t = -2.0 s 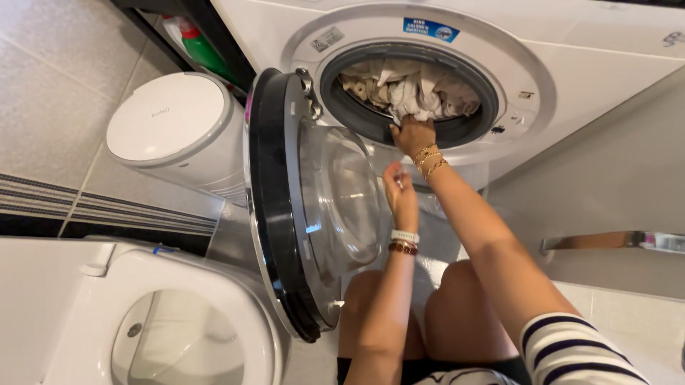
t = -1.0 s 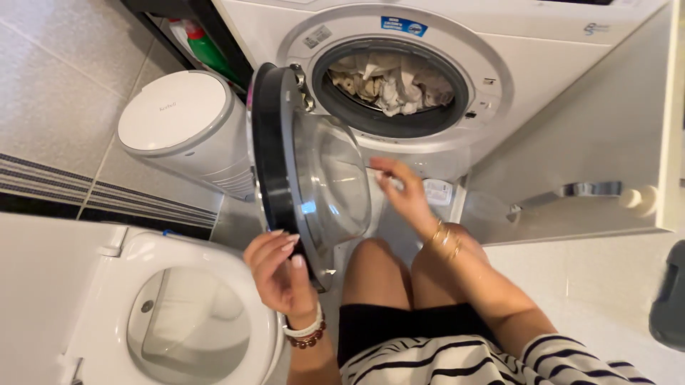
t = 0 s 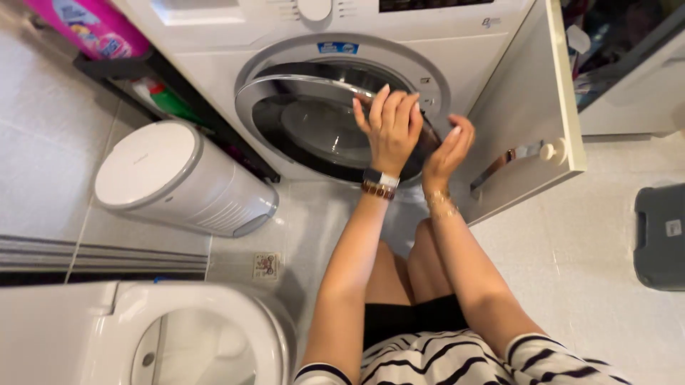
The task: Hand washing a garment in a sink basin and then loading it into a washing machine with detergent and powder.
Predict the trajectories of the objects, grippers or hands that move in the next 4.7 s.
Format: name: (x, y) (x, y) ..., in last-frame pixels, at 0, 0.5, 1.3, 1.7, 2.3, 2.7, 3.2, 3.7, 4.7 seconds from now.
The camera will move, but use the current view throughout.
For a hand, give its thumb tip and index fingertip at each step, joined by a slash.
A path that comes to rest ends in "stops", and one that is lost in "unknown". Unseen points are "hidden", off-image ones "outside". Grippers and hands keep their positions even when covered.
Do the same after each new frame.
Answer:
round washing machine door: (334, 123) (340, 98) stops
white spray bottle: (409, 190) (409, 190) (409, 190) (409, 190) (408, 193) (370, 186) hidden hidden (641, 46)
left hand: (416, 104)/(414, 95) (412, 67)/(411, 59) (423, 137)/(423, 130) (382, 184)/(385, 169) (369, 214)/(363, 185) (389, 206)/(358, 179) outside outside (515, 168)/(493, 151)
right hand: (452, 126)/(445, 116) (464, 101)/(480, 89) (444, 177)/(451, 159) (390, 193)/(392, 188) (383, 207)/(383, 194) (368, 209)/(374, 202) outside outside (588, 96)/(597, 84)

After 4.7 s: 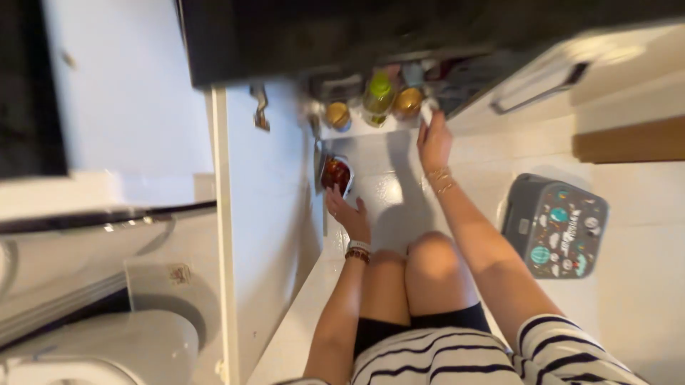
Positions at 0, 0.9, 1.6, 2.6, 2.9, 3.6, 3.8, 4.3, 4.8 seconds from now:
white spray bottle: (428, 112) (428, 98) (414, 107) stops
white Peros detergent pouch: (337, 174) (340, 168) (323, 104) (317, 64) (317, 64) (298, 81) (298, 93) (303, 81) (329, 76)
left hand: (358, 198)/(334, 184) (340, 185)/(336, 182) (316, 126)/(315, 117) (302, 90)/(294, 78) (317, 131)/(299, 116) (326, 132)/(307, 119) (327, 127)/(305, 112) (314, 89)/(301, 78) (312, 49)/(300, 29)
right hand: (424, 122)/(432, 108) (419, 97)/(442, 82) (341, 172)/(343, 128) (309, 115)/(309, 93) (352, 64)/(370, 39) (325, 54)/(324, 42) (332, 47)/(342, 24) (336, 42)/(338, 18) (337, 62)/(337, 49)

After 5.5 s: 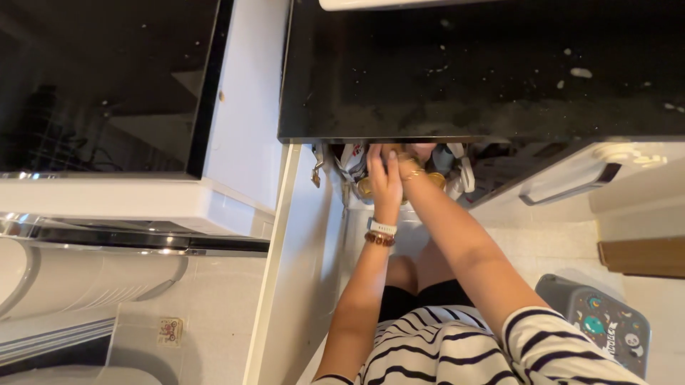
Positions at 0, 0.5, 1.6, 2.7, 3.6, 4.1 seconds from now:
gray lidded powder container: hidden hidden (415, 164) (531, 341) hidden hidden
left hand: (390, 154)/(383, 141) (390, 111)/(378, 104) (376, 144)/(367, 132) outside unknown
right hand: (377, 138)/(380, 128) (499, 138)/(501, 124) (463, 143)/(460, 130) outside unknown

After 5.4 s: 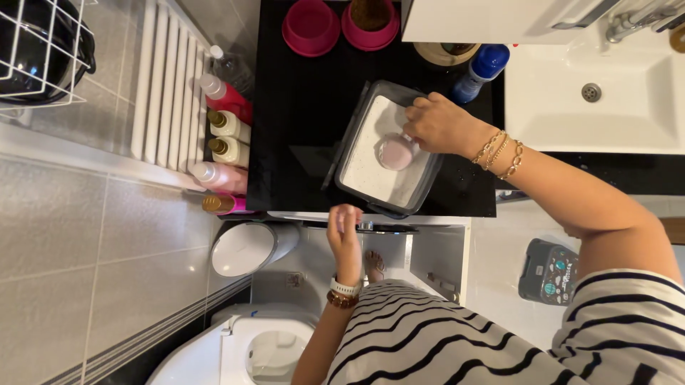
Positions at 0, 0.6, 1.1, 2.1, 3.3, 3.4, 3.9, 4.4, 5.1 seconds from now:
gray lidded powder container: (390, 150) (384, 149) (370, 138) (375, 140) stops
pink measuring scoop: (395, 153) (395, 147) (386, 132) (384, 112) (404, 123) (393, 130) (324, 215) (313, 225) (304, 229)
washing machine detergent drawer: (300, 216) (300, 216) (300, 216) (300, 216) (310, 234) stops
left hand: (346, 209)/(352, 210) (360, 196)/(357, 195) (318, 152)/(322, 154) (299, 198)/(302, 194) (311, 245)/(309, 246) (311, 251)/(310, 250) (300, 263)/(299, 261) (285, 262)/(268, 257) (286, 261)/(268, 254)
right hand: (420, 141)/(415, 136) (418, 149)/(414, 141) (388, 151)/(391, 146) (422, 124)/(416, 130) (427, 162)/(417, 164) (417, 171)/(406, 172) (341, 229)/(335, 231) (321, 235)/(317, 231) (309, 252)/(301, 247)

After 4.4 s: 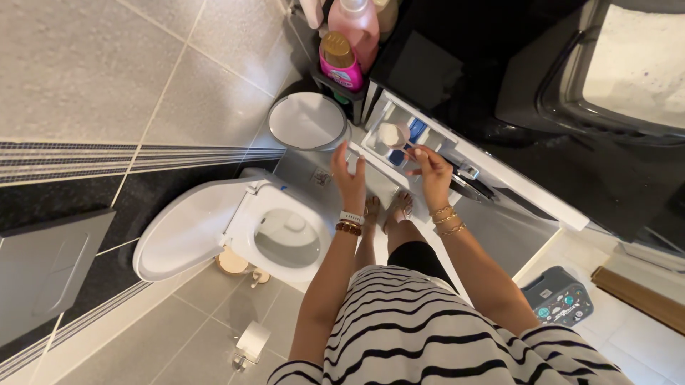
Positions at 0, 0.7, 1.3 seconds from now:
pink measuring scoop: (394, 135) (386, 133) (457, 126)
left hand: (361, 157)/(346, 141) (363, 156)/(348, 138) (371, 147)/(355, 129)
right hand: (419, 150)/(414, 144) (400, 161)/(397, 152) (501, 160)/(488, 154)

